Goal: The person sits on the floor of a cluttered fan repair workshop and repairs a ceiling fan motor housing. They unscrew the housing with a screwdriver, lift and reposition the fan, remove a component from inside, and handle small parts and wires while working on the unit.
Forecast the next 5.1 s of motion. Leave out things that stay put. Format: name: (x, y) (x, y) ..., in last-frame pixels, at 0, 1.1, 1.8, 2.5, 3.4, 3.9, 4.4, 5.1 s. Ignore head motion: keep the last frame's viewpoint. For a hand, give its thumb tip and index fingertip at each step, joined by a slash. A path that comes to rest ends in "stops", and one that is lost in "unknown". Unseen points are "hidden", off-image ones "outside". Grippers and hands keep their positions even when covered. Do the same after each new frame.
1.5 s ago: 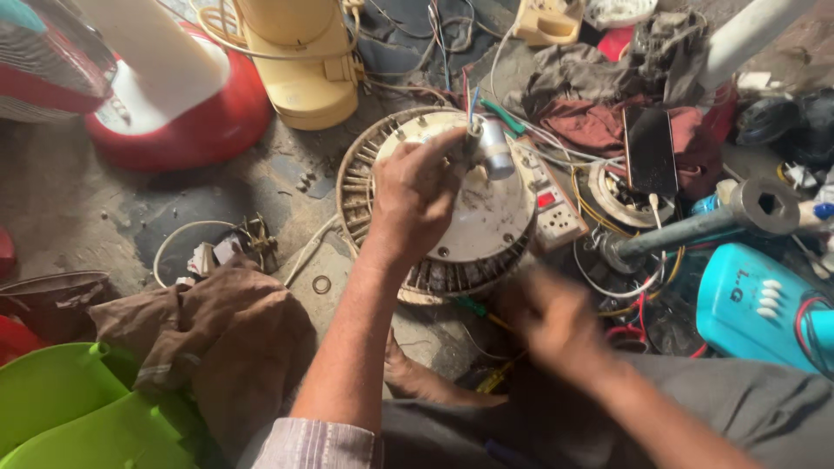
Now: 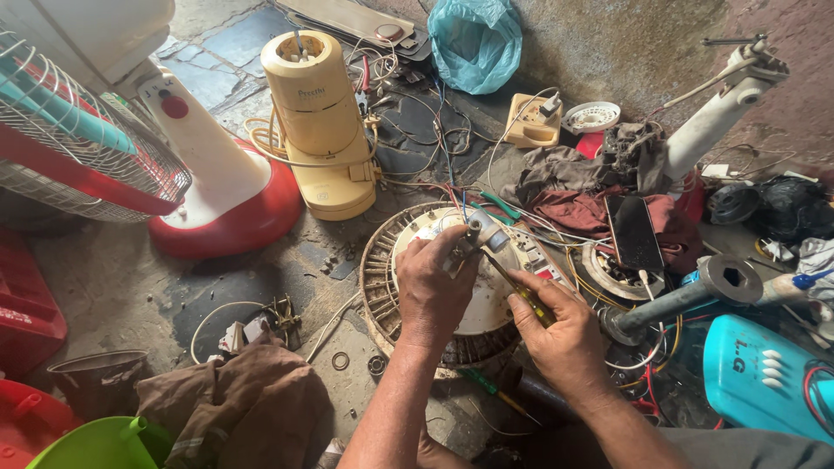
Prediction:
right hand: (512, 300)/(512, 271) (519, 295)/(512, 279) (515, 281)/(505, 278) (514, 282)/(508, 284) (515, 276)/(508, 283) (513, 276)/(506, 282) (512, 275)/(506, 279) (516, 269)/(509, 283)

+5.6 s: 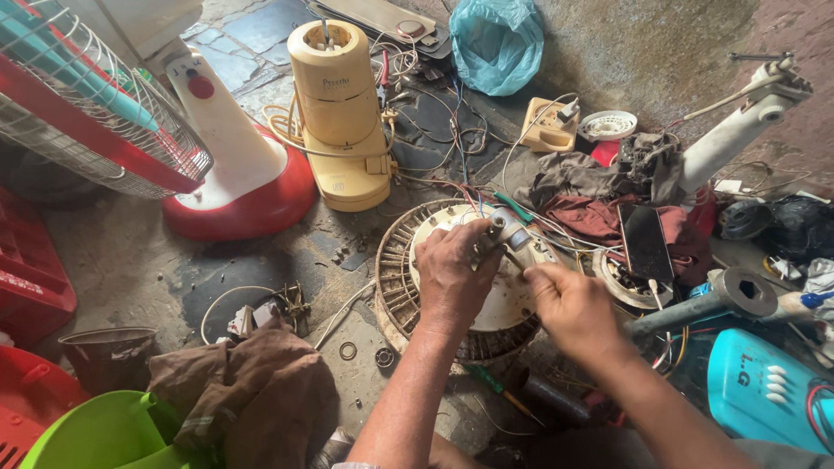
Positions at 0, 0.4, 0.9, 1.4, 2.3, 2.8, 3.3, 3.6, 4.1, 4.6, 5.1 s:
yellow-handled screwdriver: (534, 285) (534, 285) (537, 292) (542, 292) (537, 291) (536, 281) (531, 281) (548, 293) (535, 367) (525, 427) (525, 427)
left hand: (500, 252)/(490, 223) (501, 249)/(490, 223) (498, 249)/(490, 223) (500, 250)/(490, 223) (494, 254)/(490, 223) (496, 254)/(491, 225) (495, 252)/(491, 224) (499, 253)/(491, 225) (452, 268)/(458, 250) (443, 270)/(457, 248) (474, 304)/(485, 291)
right hand: (530, 273)/(522, 274) (534, 262)/(519, 276) (532, 265)/(519, 287) (535, 268)/(520, 281) (530, 265)/(523, 279) (527, 270)/(518, 288) (519, 275)/(522, 257) (537, 266)/(529, 266) (522, 404)/(519, 382) (491, 284)/(494, 262) (490, 309)/(492, 302)

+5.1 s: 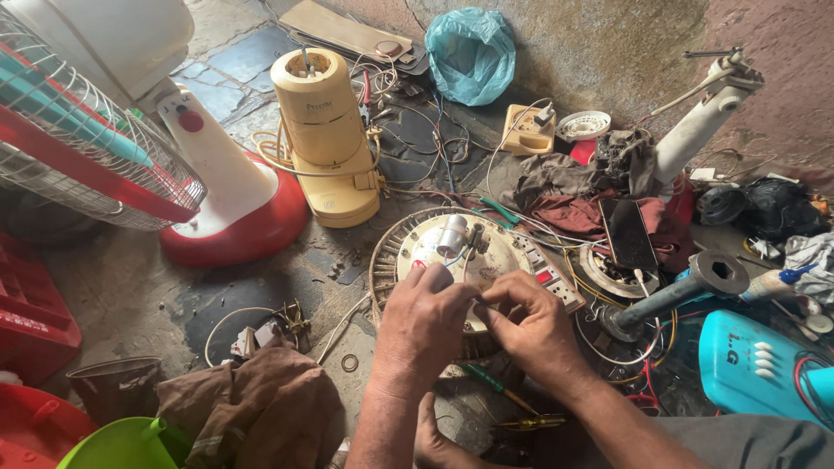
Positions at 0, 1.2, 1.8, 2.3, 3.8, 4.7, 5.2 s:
white electrical lead wire: (619, 362) (619, 362) (619, 362) (619, 362) (619, 362) (638, 352) (626, 360)
left hand: (466, 307)/(474, 294) (465, 289)/(460, 283) (483, 285)/(481, 279) (484, 289)/(488, 278) (433, 313)/(434, 294) (469, 256)/(465, 250) (479, 272)/(471, 263)
right hand: (482, 310)/(483, 304) (494, 271)/(489, 276) (509, 299)/(507, 282) (512, 301)/(509, 286) (581, 349)/(567, 343) (603, 342)/(625, 329) (589, 370)/(627, 368)

